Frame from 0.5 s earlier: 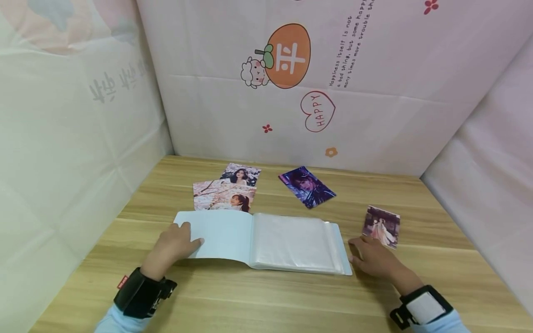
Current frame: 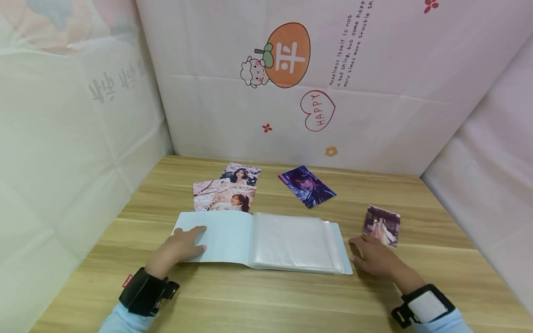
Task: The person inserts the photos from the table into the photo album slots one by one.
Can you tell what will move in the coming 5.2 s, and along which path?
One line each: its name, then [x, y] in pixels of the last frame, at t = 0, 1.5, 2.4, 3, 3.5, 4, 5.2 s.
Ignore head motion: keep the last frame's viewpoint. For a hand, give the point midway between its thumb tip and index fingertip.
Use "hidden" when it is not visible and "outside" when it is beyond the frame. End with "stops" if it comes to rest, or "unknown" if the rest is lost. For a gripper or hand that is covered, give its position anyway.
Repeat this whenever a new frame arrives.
dark photo of a figure in a pale robe: [381, 226] [380, 223] [382, 225] [380, 226] [382, 224] [374, 214] [313, 216]
left hand: [209, 239] [212, 247] [214, 246] [214, 245] [214, 242] [218, 240] [247, 237]
right hand: [356, 250] [381, 228] [395, 233] [393, 235] [403, 231] [392, 215] [330, 214]

